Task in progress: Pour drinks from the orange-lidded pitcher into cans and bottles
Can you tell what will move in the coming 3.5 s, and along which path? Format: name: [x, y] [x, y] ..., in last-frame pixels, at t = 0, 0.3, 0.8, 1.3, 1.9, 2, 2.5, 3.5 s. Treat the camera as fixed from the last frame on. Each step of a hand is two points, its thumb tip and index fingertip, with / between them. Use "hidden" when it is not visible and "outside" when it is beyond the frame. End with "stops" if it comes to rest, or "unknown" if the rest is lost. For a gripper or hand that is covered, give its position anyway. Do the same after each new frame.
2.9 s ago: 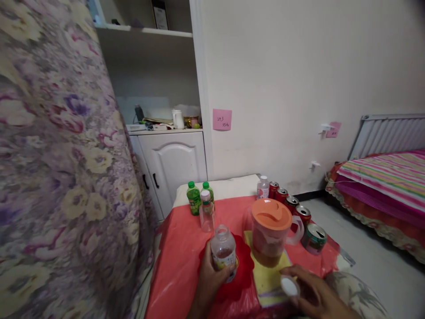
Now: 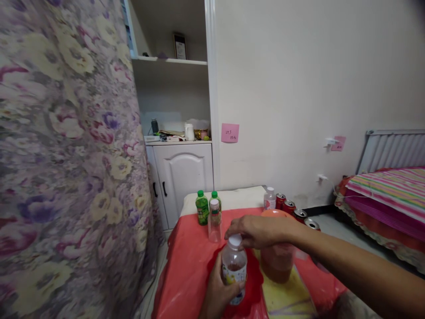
right hand: [240, 248]/[227, 247] [242, 246]/[227, 250] [242, 241]/[227, 247] [243, 244]/[229, 250] [238, 252]/[232, 246] [234, 255]/[233, 242] [237, 250]/[223, 237] [239, 251]/[226, 233]

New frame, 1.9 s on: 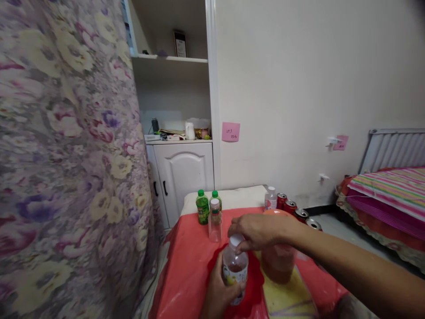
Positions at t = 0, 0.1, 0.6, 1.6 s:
right hand: [238, 253]/[233, 246] [234, 256]/[234, 243] [238, 251]/[224, 238] [239, 252]/[227, 233]

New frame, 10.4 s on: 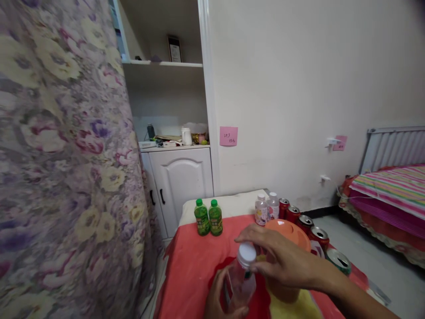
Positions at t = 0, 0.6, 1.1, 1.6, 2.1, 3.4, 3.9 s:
clear bottle with red and green label: [240, 279] [242, 280] [241, 278] [235, 276] [233, 272] stops
white bottle cap: [247, 253] [250, 253] [250, 247] [313, 268] [318, 283] [318, 288] [316, 292]
left hand: [242, 308]/[230, 268] [243, 309]/[231, 267] [245, 309]/[231, 268] [237, 293]/[224, 265] [239, 288]/[225, 264] stops
right hand: [252, 269]/[237, 246] [252, 269]/[239, 250] [252, 260]/[239, 242] [320, 277]/[303, 256] [320, 288]/[313, 275] [321, 296]/[313, 277] [325, 276]/[320, 265]

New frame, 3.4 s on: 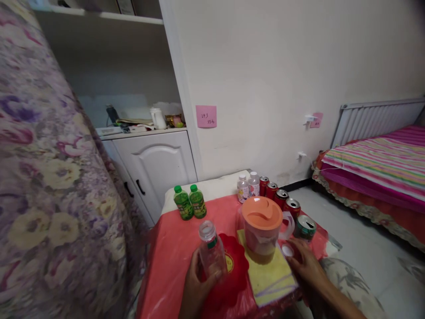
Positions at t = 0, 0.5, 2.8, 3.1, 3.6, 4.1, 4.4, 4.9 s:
clear pitcher with orange lid: [261, 229] [261, 229] [251, 235] [250, 232] [250, 225] [246, 222] [246, 221] [249, 218]
right hand: [290, 256]/[285, 242] [293, 242]/[290, 232] [260, 199]/[279, 207] [254, 196]/[273, 203] [247, 194]/[269, 196] [243, 192]/[264, 193] [242, 193]/[263, 192] [243, 193]/[260, 191]

